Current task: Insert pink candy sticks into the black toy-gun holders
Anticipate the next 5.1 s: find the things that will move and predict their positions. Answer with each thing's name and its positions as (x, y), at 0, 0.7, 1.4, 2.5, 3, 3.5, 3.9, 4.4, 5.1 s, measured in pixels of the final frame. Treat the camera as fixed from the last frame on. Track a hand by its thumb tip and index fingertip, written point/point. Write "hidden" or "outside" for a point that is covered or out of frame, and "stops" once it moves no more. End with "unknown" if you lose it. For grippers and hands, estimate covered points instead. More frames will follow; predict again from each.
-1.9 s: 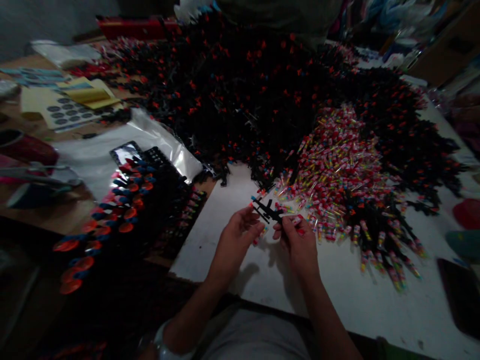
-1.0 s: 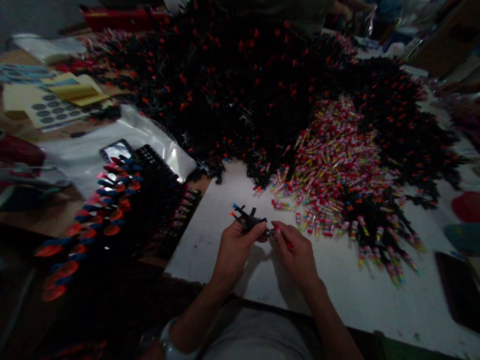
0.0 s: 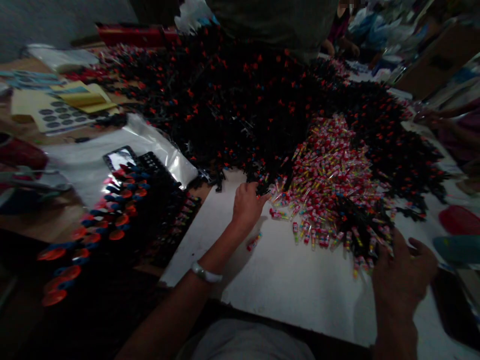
black toy gun: hidden (257, 223) (252, 232) (256, 232) hidden hidden hidden hidden hidden
black toy gun: hidden (255, 184) (255, 184) (255, 184) (255, 184) (251, 194) (250, 207) (256, 226) (260, 227)
pink candy stick: (279, 215) (279, 215) (279, 215) (279, 215) (279, 215) (275, 215) (282, 226) (285, 239) (284, 242)
left hand: (268, 196)/(262, 187) (262, 228)/(259, 219) (267, 233)/(265, 232) (271, 232)/(269, 235) (269, 202)/(273, 197) (251, 201)/(260, 198) (256, 205)/(257, 203) (268, 229)/(262, 224) (271, 229)/(266, 226)
right hand: (378, 241)/(391, 225) (273, 229)/(271, 232) (278, 247)/(279, 240) (273, 251)/(278, 229) (344, 237)/(359, 225) (275, 216)/(272, 212) (273, 229)/(275, 217) (281, 242)/(277, 236) (280, 244)/(276, 235)

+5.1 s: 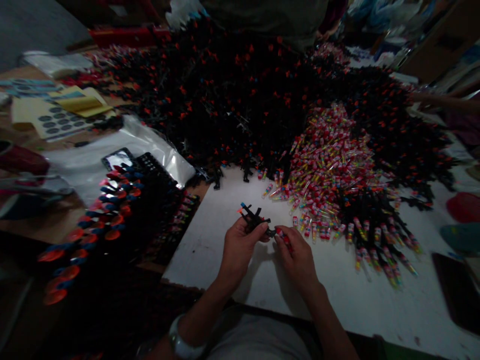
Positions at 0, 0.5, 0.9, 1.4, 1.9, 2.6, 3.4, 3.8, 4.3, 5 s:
black toy gun: hidden hidden hidden (270, 186) (272, 208) (254, 219) (255, 220) (262, 221) hidden hidden
pink candy stick: hidden hidden hidden hidden (298, 210) (279, 232) (276, 238) (279, 232) hidden hidden
pink candy stick: hidden hidden hidden hidden (267, 214) (267, 214) (267, 214) (267, 214) (267, 214) (268, 202)
left hand: (269, 224)/(264, 221) (273, 222)/(267, 219) (281, 187)/(281, 179) (270, 190)/(277, 178) (265, 209)/(269, 203) (267, 226)/(267, 226) (268, 228)/(267, 225) (275, 230)/(274, 225) (257, 177)/(254, 173) (252, 189)/(252, 190)
right hand: (279, 239)/(275, 230) (272, 237)/(270, 237) (387, 231)/(400, 219) (299, 215)/(295, 205) (290, 207)/(286, 205) (277, 238)/(272, 227) (275, 243)/(275, 220) (274, 241)/(279, 221) (351, 218)/(369, 205) (273, 208)/(273, 202)

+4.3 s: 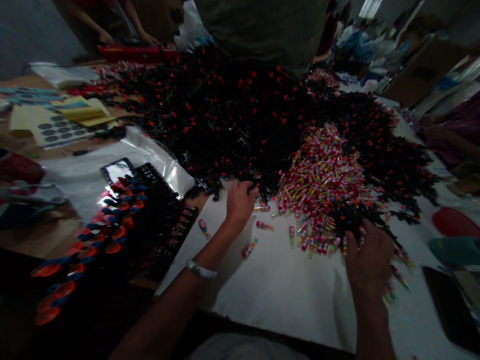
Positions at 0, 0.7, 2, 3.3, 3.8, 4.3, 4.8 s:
black toy gun: hidden (251, 201) (247, 235) (250, 237) hidden hidden hidden
black toy gun: hidden hidden hidden hidden hidden (249, 206) (253, 229)
pink candy stick: (264, 226) (269, 216) (280, 243) (274, 251) hidden hidden hidden
left hand: (257, 190)/(254, 186) (253, 202)/(252, 202) (262, 236)/(262, 235) (263, 237)/(262, 239) (260, 195)/(256, 188) (253, 207)/(254, 208) (265, 233)/(261, 230)
right hand: (346, 231)/(363, 219) (272, 220)/(272, 215) (280, 248)/(274, 239) (266, 256)/(269, 251) (359, 238)/(360, 225) (275, 234)/(272, 232) (278, 244)/(274, 242)

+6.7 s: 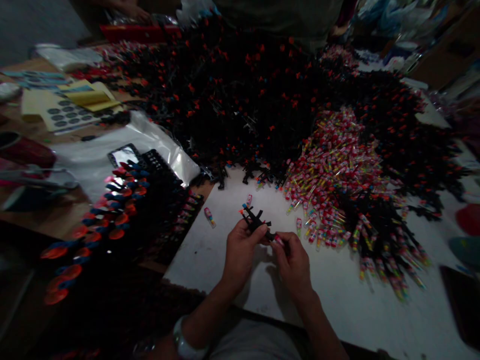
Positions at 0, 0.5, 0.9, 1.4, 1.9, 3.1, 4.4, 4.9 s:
bunch of pink candy sticks: hidden hidden hidden hidden (290, 236) (284, 234) (312, 225) (310, 206)
left hand: (267, 227)/(262, 225) (272, 198)/(263, 184) (226, 149)/(205, 141) (236, 174)/(228, 165) (242, 163)/(232, 152) (249, 242)/(250, 241) (263, 248)/(267, 250) (253, 247)/(257, 247)

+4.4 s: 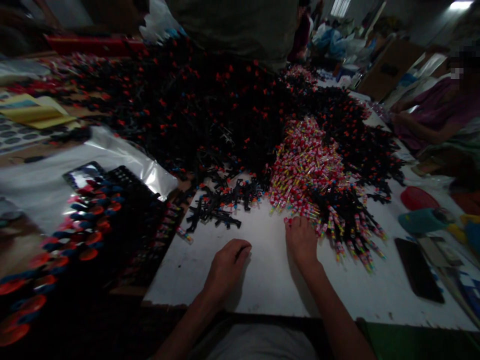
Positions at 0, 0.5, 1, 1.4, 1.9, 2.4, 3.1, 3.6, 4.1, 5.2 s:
black toy gun: (227, 220) (227, 220) (227, 220) (227, 220) (236, 229) (238, 240) (238, 239) (241, 238) (240, 239) hidden
bunch of pink candy sticks: (291, 221) (287, 204) (273, 206) (267, 207) (257, 230) (257, 245) (275, 243) (275, 243) (271, 252) (277, 236)
left hand: (247, 248)/(251, 250) (237, 249)/(242, 249) (236, 248)/(241, 250) (233, 249)/(239, 249) (237, 248)/(245, 233) (240, 242)/(244, 251) (255, 240)/(253, 238) (257, 240)/(254, 242) (257, 238)/(253, 238) (216, 207)/(214, 204)
right hand: (289, 223)/(294, 224) (282, 209)/(288, 205) (271, 213)/(276, 207) (267, 209)/(269, 206) (252, 231)/(252, 226) (255, 247)/(250, 241) (261, 248)/(266, 239) (264, 248)/(268, 240) (264, 252)/(264, 246) (263, 236)/(268, 230)

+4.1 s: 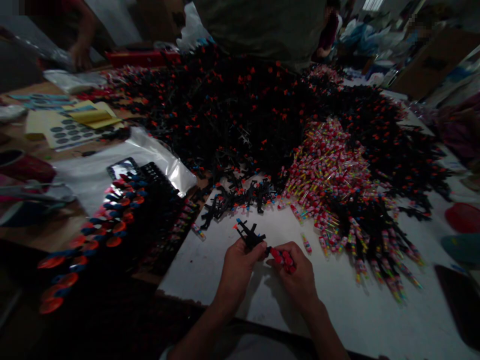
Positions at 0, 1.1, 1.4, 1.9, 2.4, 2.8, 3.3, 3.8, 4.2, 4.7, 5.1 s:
black toy gun: hidden (224, 203) (249, 226) (252, 233) (251, 233) (251, 233) (261, 230) hidden hidden hidden hidden
black toy gun: hidden hidden (211, 211) (211, 211) (211, 211) (211, 211) (211, 211) (219, 209) (238, 230) (250, 231) (252, 233)
bunch of pink candy sticks: (283, 259) (291, 242) (278, 244) (280, 254) (280, 253) (276, 256) (279, 261) (331, 243) (268, 243) (282, 247) (284, 250)
left hand: (269, 242)/(265, 242) (231, 205)/(229, 202) (262, 232)/(256, 227) (265, 237)/(259, 236) (264, 236)/(258, 234) (264, 237)/(258, 234) (271, 237)/(267, 237) (222, 225)/(221, 215) (246, 234)/(244, 224) (260, 234)/(256, 228) (265, 236)/(258, 231)
right hand: (276, 257)/(276, 251) (276, 240)/(281, 235) (266, 244)/(269, 239) (274, 254)/(274, 250) (274, 254)/(276, 250) (276, 253)/(270, 253) (270, 257)/(271, 258) (317, 235)/(325, 230) (252, 244)/(256, 236) (274, 246)/(272, 241) (276, 249)/(276, 244)

